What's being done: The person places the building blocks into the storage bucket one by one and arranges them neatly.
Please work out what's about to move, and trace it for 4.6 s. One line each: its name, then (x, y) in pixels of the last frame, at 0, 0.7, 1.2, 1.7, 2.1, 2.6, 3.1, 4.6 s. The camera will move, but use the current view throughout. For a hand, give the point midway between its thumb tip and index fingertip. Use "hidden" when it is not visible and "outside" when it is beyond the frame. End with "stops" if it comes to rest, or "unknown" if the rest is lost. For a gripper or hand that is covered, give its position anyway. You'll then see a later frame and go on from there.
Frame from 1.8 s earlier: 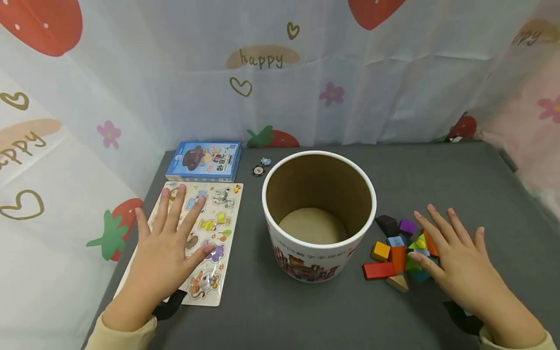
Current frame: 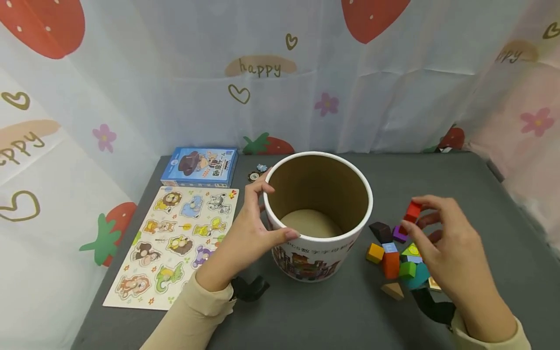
red rectangular block: (413, 211) (329, 184) (308, 200) (319, 230) stops
black block: (381, 231) (381, 231) (381, 231) (381, 231) (378, 229) (382, 221) (357, 171) hidden
square wooden picture tile: (435, 283) (435, 283) (435, 283) (435, 283) (435, 283) (435, 283) (435, 283) (446, 284)
left hand: (279, 208) (281, 207) (281, 208) (283, 207) (282, 207) (283, 208) (281, 200) (280, 196)
right hand: (394, 212) (325, 187) (309, 194) (369, 171) (363, 228) (369, 218) (349, 176) (427, 282)

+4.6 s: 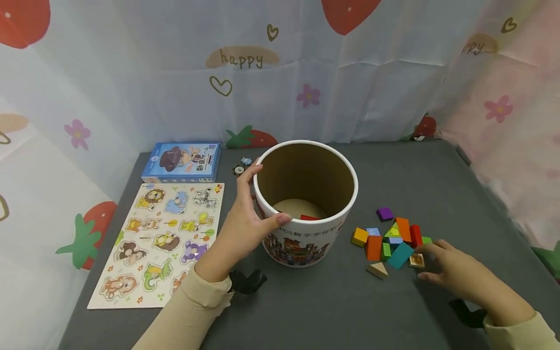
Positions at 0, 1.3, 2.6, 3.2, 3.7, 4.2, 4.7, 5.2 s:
square wooden picture tile: (417, 260) (318, 184) (303, 208) stops
plain wooden triangle block: (378, 269) (378, 269) (370, 270) (351, 176) hidden hidden hidden hidden
yellow square block: (360, 236) (360, 236) (360, 236) (360, 236) (360, 236) (357, 235) (362, 204) (312, 176)
right hand: (401, 260) (317, 194) (359, 269) (334, 183) (327, 187) (340, 234) (346, 206) (306, 180)

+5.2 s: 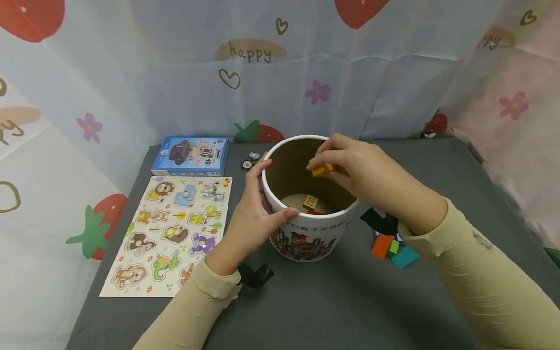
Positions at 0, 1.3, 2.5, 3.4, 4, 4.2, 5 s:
green square block: (437, 241) (437, 241) (400, 177) hidden hidden hidden hidden
red cylinder block: (425, 238) (425, 238) (425, 238) (425, 238) (424, 241) (421, 238) (313, 187)

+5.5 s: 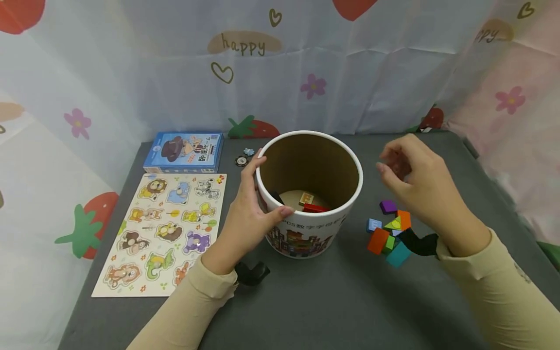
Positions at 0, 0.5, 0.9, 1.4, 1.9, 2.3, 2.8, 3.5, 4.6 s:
teal triangular block: hidden (400, 253) (399, 254) (408, 234) (332, 173) (297, 199) stops
orange block: (378, 241) (378, 241) (378, 241) (378, 241) (378, 241) (378, 241) (378, 237) (367, 242) (307, 181)
right hand: (369, 169) (385, 248) (380, 250) (389, 231) (329, 172) (350, 171) (366, 237) (355, 237) (299, 182)

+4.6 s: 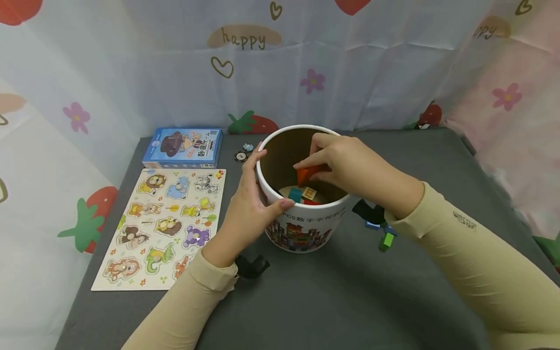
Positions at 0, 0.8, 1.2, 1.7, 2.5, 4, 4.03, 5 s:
orange block: (308, 174) hidden hidden hidden hidden (298, 201) (298, 201) hidden
purple square block: (388, 201) (388, 201) (387, 201) (380, 197) (306, 173) hidden hidden hidden
orange block: (406, 213) (406, 213) (406, 213) (406, 213) hidden (413, 205) (412, 202) (314, 165)
right hand: (300, 176) (369, 160) (372, 202) (366, 196) (303, 177) (394, 205) (394, 203) (307, 165)

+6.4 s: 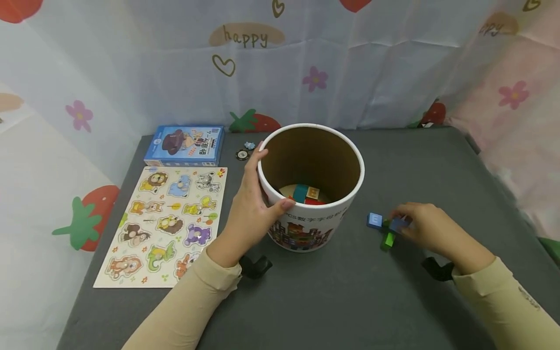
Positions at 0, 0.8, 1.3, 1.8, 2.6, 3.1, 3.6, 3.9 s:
light blue tile block: (399, 225) (312, 162) hidden hidden hidden hidden hidden hidden
lime green triangle block: (388, 224) (388, 224) (388, 224) (394, 219) (356, 140) (304, 196) stops
right hand: (382, 222) (310, 165) (350, 158) (377, 220) (343, 150) (303, 178) (368, 169) (360, 217)

